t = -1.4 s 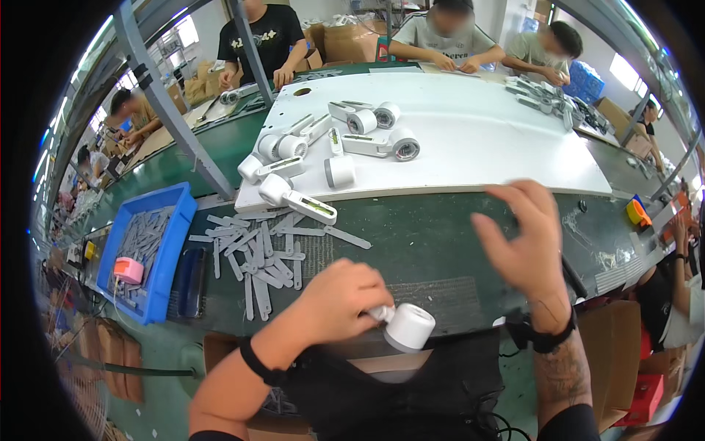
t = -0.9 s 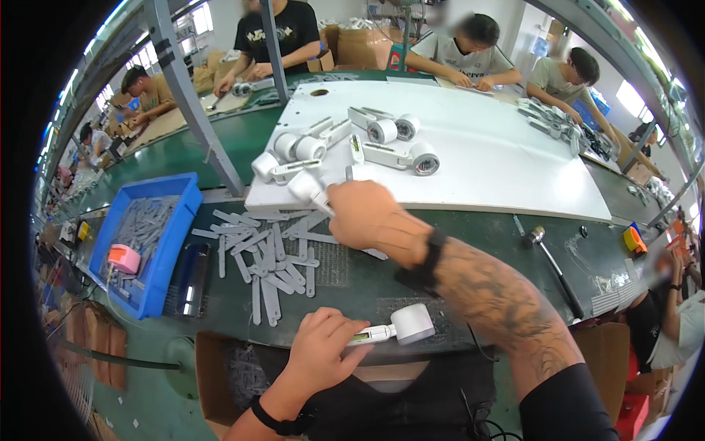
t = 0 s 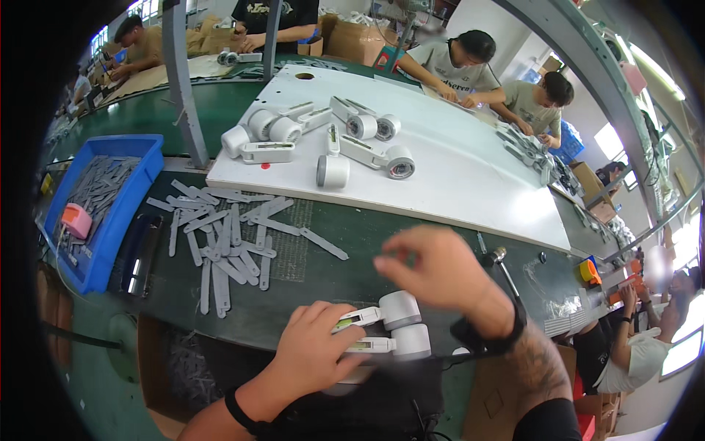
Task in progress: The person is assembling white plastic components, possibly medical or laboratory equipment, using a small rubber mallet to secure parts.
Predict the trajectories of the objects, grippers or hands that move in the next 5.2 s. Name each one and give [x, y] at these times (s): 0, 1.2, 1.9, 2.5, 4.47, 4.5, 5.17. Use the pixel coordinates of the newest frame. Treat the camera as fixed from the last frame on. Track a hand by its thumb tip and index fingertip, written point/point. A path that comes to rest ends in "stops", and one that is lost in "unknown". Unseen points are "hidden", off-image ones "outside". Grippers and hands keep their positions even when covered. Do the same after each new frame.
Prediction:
white handheld fan: [391, 344] [385, 328] [385, 328] [385, 328] [385, 328] [385, 328] [405, 311]
white handheld fan: [378, 314] [380, 280] stops
white handheld fan: [333, 160] [359, 276] [358, 275] [382, 258] stops
small rubber mallet: [508, 278] [508, 278] [508, 278] hidden [505, 277] [505, 276] [483, 319]
gray plastic cover strip: hidden hidden hidden hidden [309, 209] [309, 209] [374, 303]
left hand: [364, 360]/[358, 339] [334, 296]/[322, 253] [335, 279]/[326, 280] [347, 322]/[331, 265] [302, 210]/[299, 210] [301, 202]/[297, 205] [370, 306]/[379, 297]
right hand: [379, 265]/[389, 253] [370, 272]/[362, 244] [358, 271]/[357, 266] [340, 233]/[357, 222] [507, 294]/[514, 290] [509, 294]/[514, 293] [491, 352]/[497, 354]

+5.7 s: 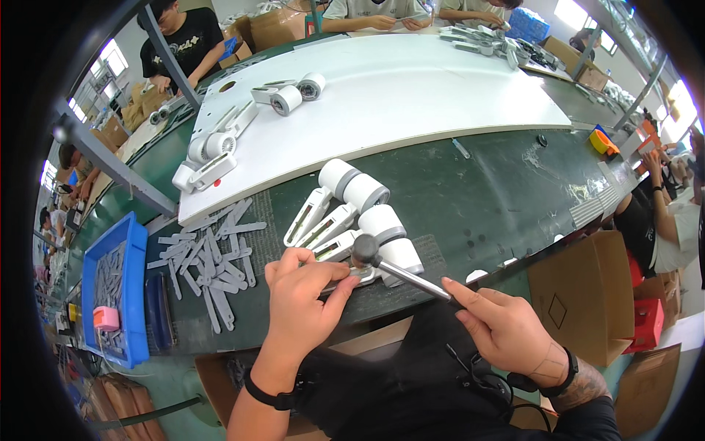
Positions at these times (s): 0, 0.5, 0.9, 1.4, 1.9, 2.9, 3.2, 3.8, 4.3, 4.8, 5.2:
white handheld fan: [380, 268] [374, 269] [370, 273] [371, 276] [375, 273] [428, 47] hidden hidden hidden hidden hidden
small rubber mallet: [413, 279] [422, 264] [429, 260] [407, 283] [368, 291] [498, 228] [475, 233] [462, 242] [397, 239] [399, 228] [394, 231]
gray plastic cover strip: hidden hidden hidden hidden hidden hidden [252, 208] [342, 243] [333, 250] stops
left hand: [352, 283]/[347, 276] [357, 280]/[348, 277] [343, 294]/[325, 276] [350, 302]/[314, 277] [351, 298]/[313, 265] [264, 221]/[258, 214] [256, 221]/[254, 225] [336, 247]/[336, 233] [343, 251]/[336, 242] [337, 267]/[318, 261] [335, 280]/[315, 270]
right hand: [465, 318]/[449, 279] [477, 312]/[462, 270] [476, 310]/[463, 268] [459, 322]/[441, 286] [431, 328]/[402, 296] [518, 280]/[514, 252] [497, 282]/[492, 256] [487, 286]/[482, 256] [452, 276]/[437, 236] [456, 276]/[433, 238] [456, 286]/[428, 245]

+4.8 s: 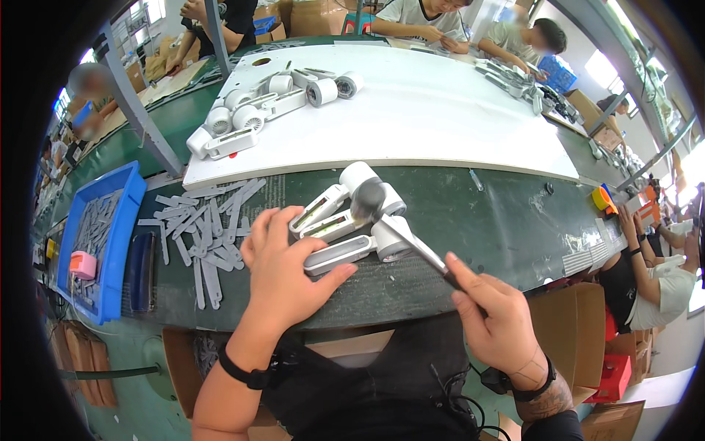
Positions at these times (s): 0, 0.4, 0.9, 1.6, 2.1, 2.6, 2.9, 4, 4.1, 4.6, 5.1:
white handheld fan: [365, 245] [365, 245] [368, 246] [368, 246] [433, 151] [473, 100] stops
white handheld fan: [352, 217] [352, 217] [352, 217] [352, 217] [352, 217] [352, 217] [352, 217] [366, 212] [364, 212] [366, 220] [369, 219]
small rubber mallet: [414, 243] [408, 244] [368, 276] [404, 258] [525, 213] [484, 226] [474, 232] [460, 237] [451, 234] [419, 215] [418, 232]
gray plastic cover strip: hidden hidden hidden hidden hidden [220, 217] [240, 222] [350, 216] [349, 217] [342, 228] [356, 225]
left hand: [339, 267]/[321, 257] [333, 280]/[315, 266] [335, 277]/[316, 266] [336, 279]/[316, 266] [363, 182]/[366, 181] [232, 221]/[218, 214] [249, 236]/[238, 226] [344, 218]/[343, 209] [342, 217]/[342, 209] [350, 235]/[345, 223] [352, 235]/[346, 225]
right hand: [457, 299]/[444, 259] [456, 308]/[440, 265] [428, 314]/[406, 279] [447, 313]/[434, 273] [528, 282]/[533, 249] [498, 284]/[498, 255] [492, 290]/[492, 261] [478, 290]/[479, 259] [471, 287]/[471, 255] [454, 271]/[451, 231] [458, 285]/[450, 244]

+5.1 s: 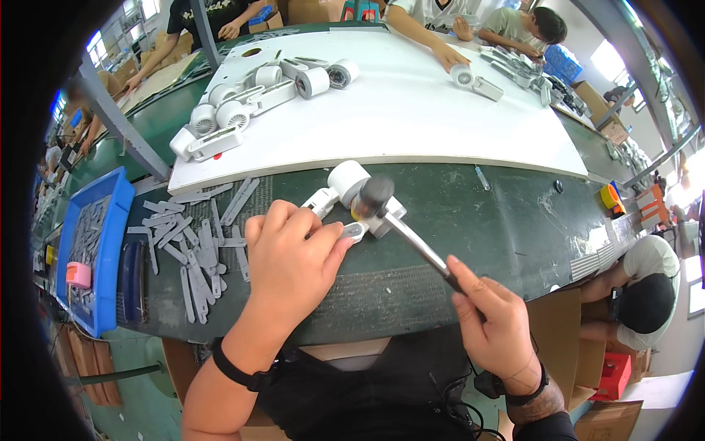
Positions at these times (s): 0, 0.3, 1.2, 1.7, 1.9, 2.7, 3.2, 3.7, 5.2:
white handheld fan: [362, 226] [363, 224] [363, 220] [369, 218] [374, 212] [409, 44] stops
white handheld fan: [332, 193] [332, 193] [332, 193] [332, 193] [332, 193] [323, 194] [336, 252] [336, 252] [341, 256]
small rubber mallet: [416, 240] [419, 230] [426, 210] [380, 250] [361, 257] [493, 223] [482, 233] [477, 236] [385, 262]
gray plastic cover strip: [348, 232] [351, 228] [331, 235] [329, 237] [338, 231] hidden hidden hidden hidden
gray plastic cover strip: hidden hidden hidden hidden hidden hidden [229, 225] [261, 260] [311, 264]
left hand: [344, 242]/[337, 233] [344, 239]/[336, 231] [324, 256]/[304, 243] [330, 259]/[310, 243] [335, 257]/[313, 240] [317, 208]/[300, 185] [241, 228]/[237, 221] [249, 264]/[254, 255] [320, 274]/[311, 255]
right hand: [459, 298]/[451, 255] [461, 289]/[456, 246] [463, 282]/[459, 236] [436, 291]/[417, 252] [418, 301]/[399, 264] [502, 292]/[507, 255] [492, 294]/[495, 261] [489, 299]/[491, 265] [441, 310]/[425, 268]

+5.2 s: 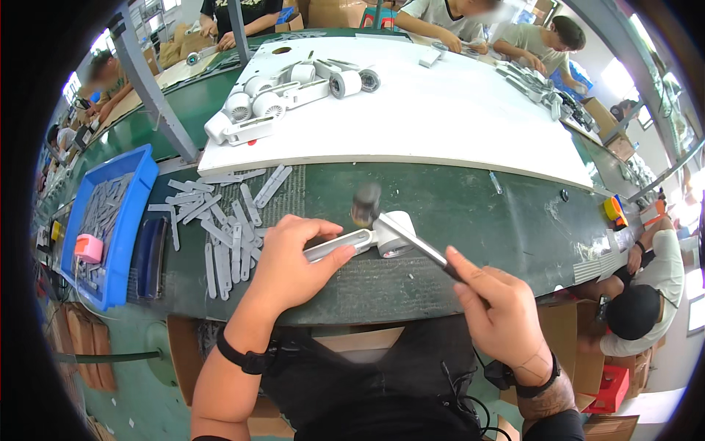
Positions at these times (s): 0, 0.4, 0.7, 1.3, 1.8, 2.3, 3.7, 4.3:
white handheld fan: [367, 238] [366, 235] [369, 234] [389, 212] [474, 63] hidden hidden hidden
small rubber mallet: [413, 240] [393, 236] [378, 255] [511, 198] [528, 203] [528, 205] [469, 187] [469, 187]
white handheld fan: [237, 131] [237, 131] [237, 131] [237, 131] [264, 113] [298, 159] [375, 245] [380, 247]
white handheld fan: [338, 80] [338, 80] [338, 80] [338, 80] [338, 80] [338, 80] [338, 80] [416, 115]
white handheld fan: [361, 77] [361, 77] [361, 77] [361, 77] [361, 77] [361, 77] [361, 77] [432, 104]
gray plastic cover strip: [337, 245] [336, 243] [335, 245] [357, 212] hidden hidden hidden hidden
left hand: [345, 254]/[337, 237] [330, 262]/[315, 250] [334, 264]/[317, 250] [353, 232]/[342, 218] [275, 103]/[258, 96] [298, 182]/[285, 172] [388, 268]/[376, 229] [389, 269]/[383, 233]
right hand: [459, 290]/[448, 249] [455, 292]/[435, 251] [445, 299]/[425, 259] [525, 245]/[527, 218] [533, 250]/[540, 225] [535, 250]/[541, 226] [344, 55]/[360, 36] [424, 115]/[421, 94]

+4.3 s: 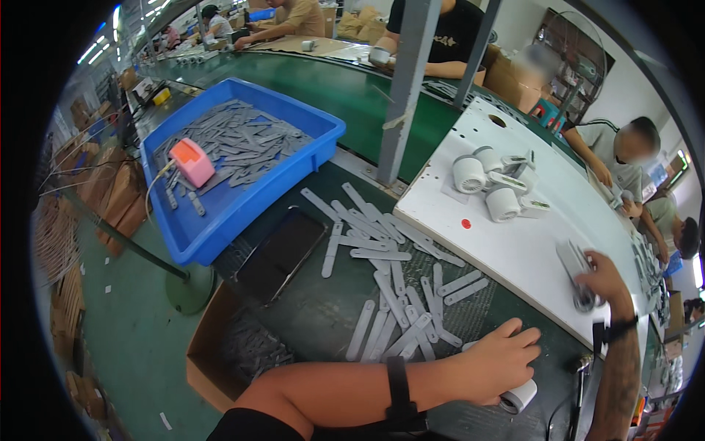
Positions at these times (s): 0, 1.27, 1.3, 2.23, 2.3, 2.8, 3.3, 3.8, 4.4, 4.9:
white handheld fan: [577, 281] [542, 371] stops
white handheld fan: [588, 273] [515, 341] [515, 341] [512, 342] [528, 343] [526, 361] stops
white handheld fan: [514, 204] [514, 204] [514, 204] [514, 204] [514, 204] [499, 207] [543, 311] [529, 329] [507, 325] [523, 335]
left hand: [495, 403]/[512, 377] [503, 338]/[501, 322] [504, 336]/[499, 325] [499, 334]/[495, 331] [501, 333]/[496, 329] [484, 393]/[535, 342] [481, 414]/[528, 372] [500, 374]/[521, 323] [501, 314]/[488, 309] [492, 302]/[482, 296]
right hand: [579, 281]/[584, 256] [506, 348]/[509, 337] [506, 348]/[509, 338] [513, 328]/[522, 326] [522, 311]/[531, 310] [505, 220]/[486, 187] [562, 286]/[566, 313] [545, 314]/[552, 312] [505, 324]/[517, 325] [549, 323]/[557, 291]

